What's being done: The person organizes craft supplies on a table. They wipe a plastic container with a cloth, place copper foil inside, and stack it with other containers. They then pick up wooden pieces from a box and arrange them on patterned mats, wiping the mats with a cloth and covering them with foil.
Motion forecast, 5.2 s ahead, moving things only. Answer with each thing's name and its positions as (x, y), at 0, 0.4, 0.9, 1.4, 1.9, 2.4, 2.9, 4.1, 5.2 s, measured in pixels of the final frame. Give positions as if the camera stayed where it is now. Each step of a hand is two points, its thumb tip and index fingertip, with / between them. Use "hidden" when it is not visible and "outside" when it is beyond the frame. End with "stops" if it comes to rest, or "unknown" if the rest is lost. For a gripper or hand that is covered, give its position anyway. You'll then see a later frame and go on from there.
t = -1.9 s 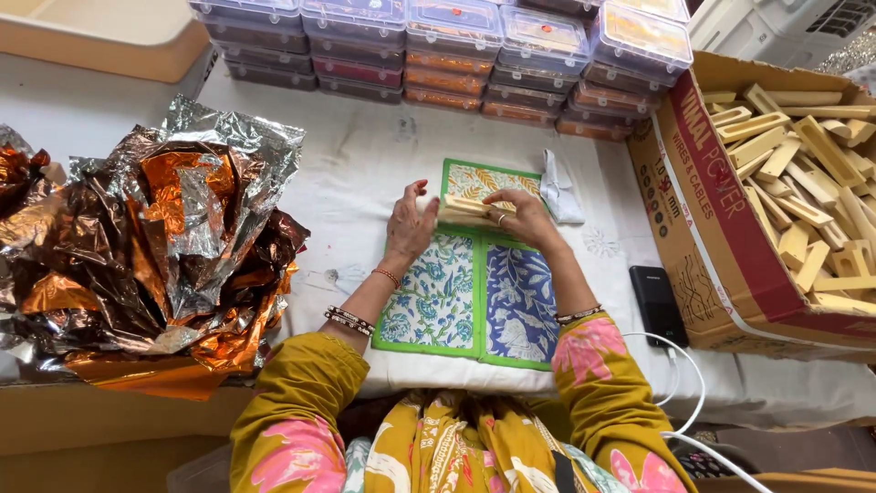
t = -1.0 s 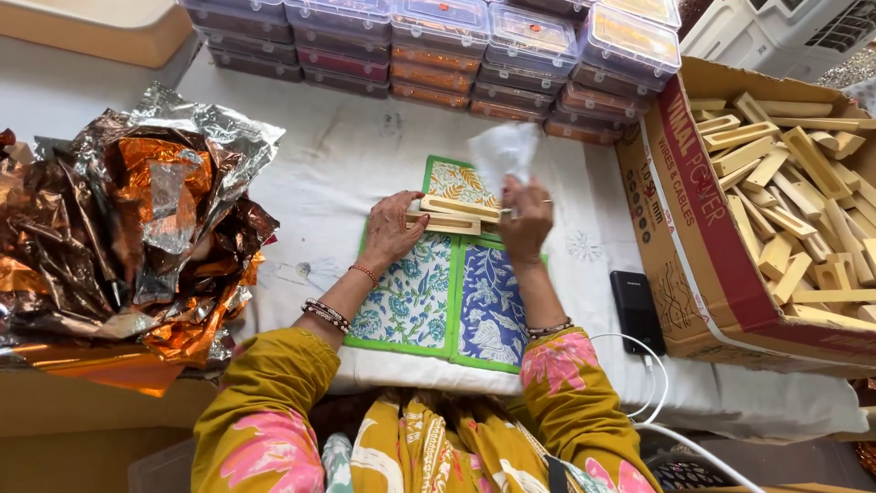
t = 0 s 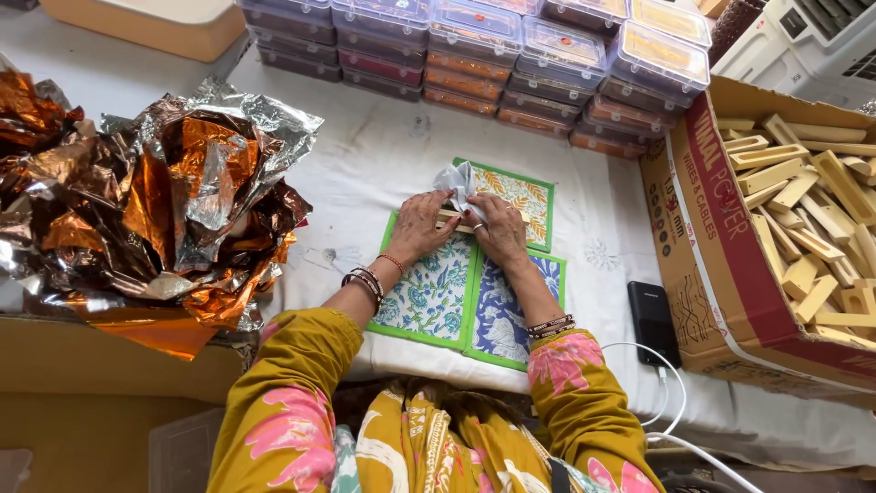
white cloth: (458, 185) (463, 185) (449, 191) (472, 204) (498, 200) (467, 210) (495, 192) (500, 199) (505, 195)
grooved wooden piece: (452, 214) (453, 213) (503, 212) (515, 213) (468, 210) (457, 206) (472, 211) (470, 211) (477, 213)
left hand: (458, 220)/(449, 192) (454, 218)/(447, 192) (454, 215)/(445, 176) (461, 213)/(464, 189) (464, 232)/(457, 189) (459, 226)/(455, 207) (460, 221)/(454, 213) (459, 219)/(452, 176) (456, 214)/(454, 212)
right hand: (467, 212)/(469, 198) (481, 209)/(482, 190) (477, 223)/(458, 202) (473, 219)/(470, 188) (495, 202)/(503, 180) (469, 211)/(466, 195) (497, 191)/(499, 181) (497, 202)/(495, 189) (499, 198)/(504, 187)

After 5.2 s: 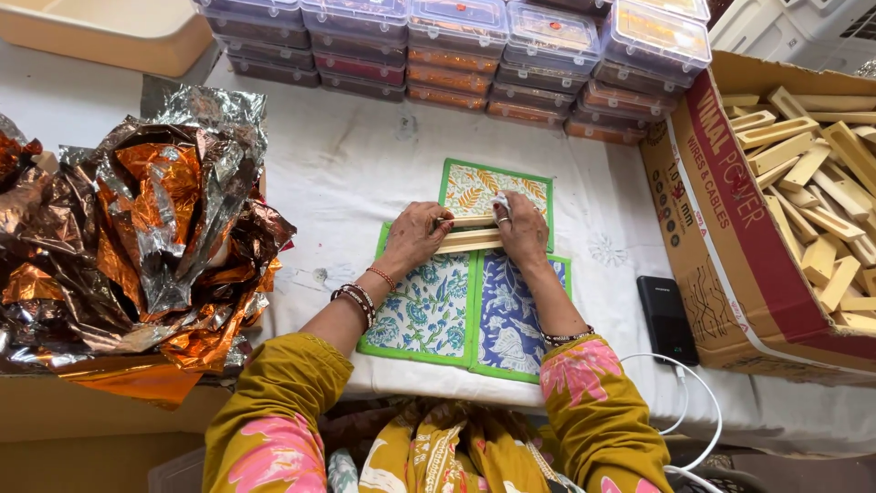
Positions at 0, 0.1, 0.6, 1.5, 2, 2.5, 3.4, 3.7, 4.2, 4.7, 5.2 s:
white cloth: (500, 203) (503, 205) (466, 218) (480, 213) (470, 215) (514, 204) (527, 197) (525, 197) (450, 233) (513, 201) (465, 221)
grooved wooden piece: (472, 222) (474, 222) (455, 227) (461, 226) (453, 221) (475, 221) (468, 202) (474, 216) (466, 206) (464, 197) (464, 197)
grooved wooden piece: (469, 240) (469, 240) (469, 240) (469, 240) (469, 240) (469, 240) (469, 240) (475, 243) (446, 244) (467, 226) (448, 231)
left hand: (451, 225)/(449, 222) (451, 225)/(448, 222) (450, 225)/(446, 221) (450, 225)/(447, 225) (449, 219)/(446, 211) (456, 229)/(451, 216) (436, 208)/(439, 184) (466, 254)/(452, 229) (452, 245)/(447, 211) stops
right hand: (495, 205)/(499, 193) (497, 204)/(503, 193) (461, 225)/(461, 206) (474, 215)/(478, 202) (471, 211)/(478, 195) (507, 206)/(513, 195) (523, 194)/(532, 190) (521, 192)/(530, 187) (449, 231)/(451, 209) (503, 202)/(511, 194) (459, 226)/(464, 204)

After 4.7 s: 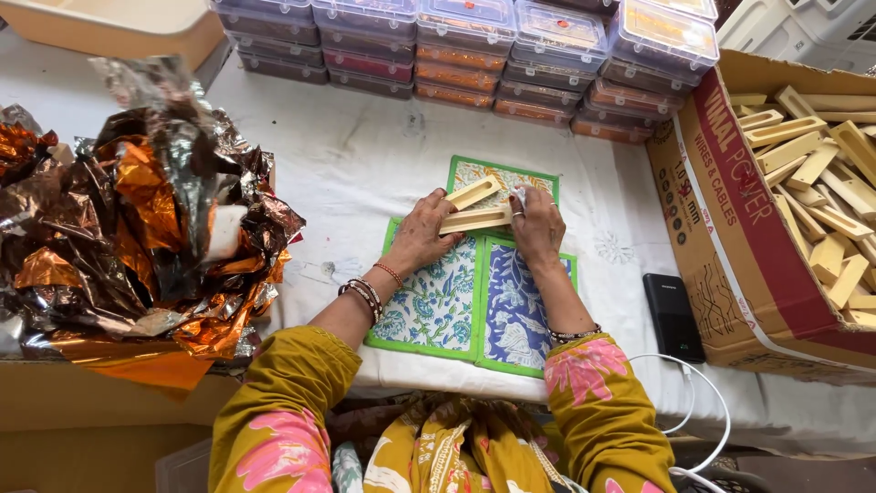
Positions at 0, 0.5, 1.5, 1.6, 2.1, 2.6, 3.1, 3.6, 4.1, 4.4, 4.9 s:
white cloth: (519, 197) (471, 217) (477, 214) (491, 208) (496, 198) (504, 203) (457, 216) (516, 201) (463, 211) (496, 204) (530, 204)
grooved wooden piece: (472, 193) (472, 193) (472, 193) (472, 193) (472, 193) (472, 193) (472, 193) (471, 196) (454, 207) (469, 213) (480, 212)
grooved wooden piece: (476, 219) (456, 225) (459, 227) (465, 224) (468, 222) (472, 222) (450, 227) (476, 217) (454, 220) (472, 220) (483, 219)
right hand: (509, 198)/(517, 190) (465, 222)/(470, 200) (472, 216)/(480, 204) (484, 209)/(493, 199) (488, 200)/(498, 192) (495, 205)/(504, 198) (462, 218)/(468, 198) (508, 200)/(518, 194) (461, 220)/(466, 193) (492, 208)/(497, 192) (523, 203)/(540, 184)

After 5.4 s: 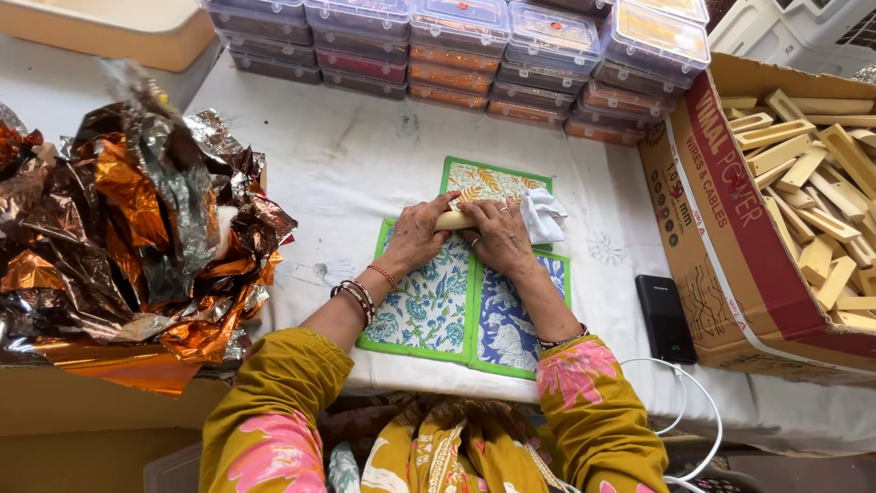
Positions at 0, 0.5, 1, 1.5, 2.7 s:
grooved wooden piece: (458, 216) (499, 188) (474, 189) (461, 208) (485, 213)
grooved wooden piece: (458, 223) (503, 192) (472, 193) (461, 215) (485, 219)
left hand: (447, 232)/(459, 190) (456, 210)/(437, 164) (453, 204)/(435, 164) (445, 220)/(453, 197) (452, 222)/(457, 200)
right hand: (464, 235)/(461, 204) (487, 200)/(502, 190) (478, 209)/(490, 187) (471, 224)/(470, 197) (541, 482)/(542, 456)

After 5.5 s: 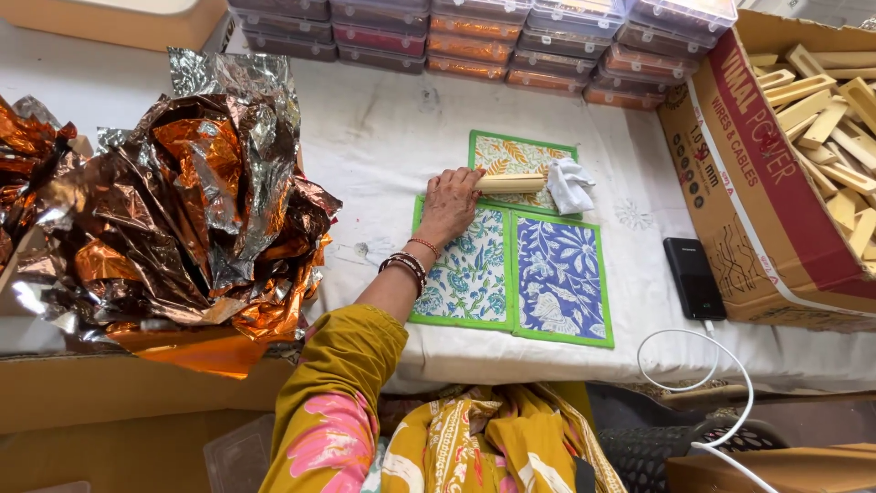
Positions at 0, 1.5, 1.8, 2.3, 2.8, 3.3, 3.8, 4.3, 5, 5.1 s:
white cloth: (569, 185) (551, 174) (562, 161) (530, 172) (482, 191) (559, 171) (579, 181) stops
grooved wooden piece: (509, 179) (504, 181) (504, 184) (496, 188) (494, 187) (505, 185) (497, 187) (535, 159) (492, 184) (489, 184)
grooved wooden piece: (509, 188) (505, 188) (505, 191) (497, 194) (495, 194) (505, 191) (497, 194) (540, 163) (492, 189) (489, 191)
left hand: (478, 193)/(482, 171) (475, 196)/(477, 172) (478, 201)/(477, 154) (479, 208)/(473, 147) (474, 209)/(472, 148) (477, 208)/(478, 150) (479, 206)/(480, 151) (480, 181)/(460, 133) (477, 182)/(466, 148) (476, 196)/(473, 165)

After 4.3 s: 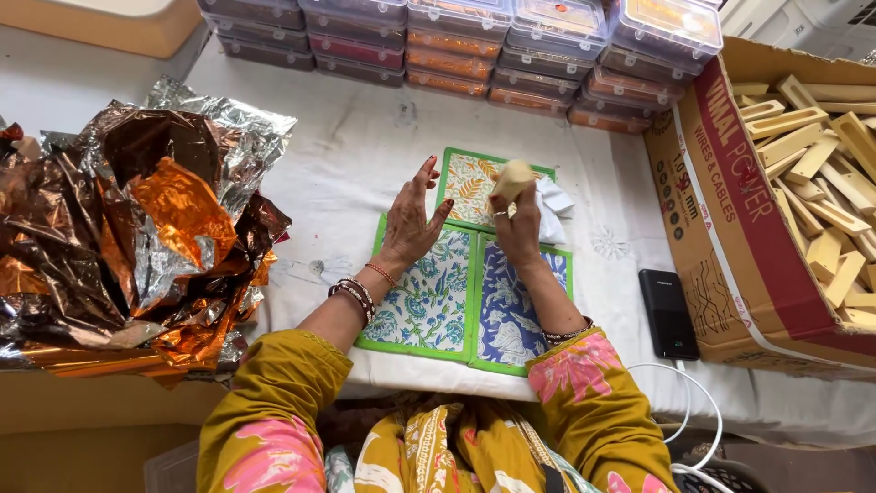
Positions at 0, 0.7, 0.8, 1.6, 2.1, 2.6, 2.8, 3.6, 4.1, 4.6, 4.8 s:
white cloth: (552, 208) (552, 208) (552, 208) (525, 174) (491, 195) (543, 190) (559, 208) stops
grooved wooden piece: (511, 182) (466, 205) (464, 204) (482, 207) (472, 206) (481, 206) (466, 208) (514, 179) (465, 193) (462, 209) (467, 200)
grooved wooden piece: (515, 186) (466, 210) (465, 211) (482, 214) (472, 213) (481, 213) (466, 213) (519, 183) (465, 199) (462, 214) (467, 205)
left hand: (452, 202)/(431, 154) (450, 202)/(440, 168) (450, 216)/(449, 185) (450, 218)/(449, 196) (447, 219)/(447, 197) (448, 219)/(449, 199) (448, 221)/(449, 199) (443, 203)/(433, 163) (442, 191)/(427, 158) (453, 222)/(449, 201) (455, 211)/(453, 189)
right hand: (487, 197)/(499, 178) (479, 211)/(480, 188) (479, 217)/(477, 195) (524, 187)/(528, 178) (502, 197)/(499, 190) (529, 197)/(538, 181) (478, 216)/(485, 187) (502, 191)/(519, 180) (486, 206)/(485, 185) (473, 223)/(472, 195) (475, 215)/(477, 190)

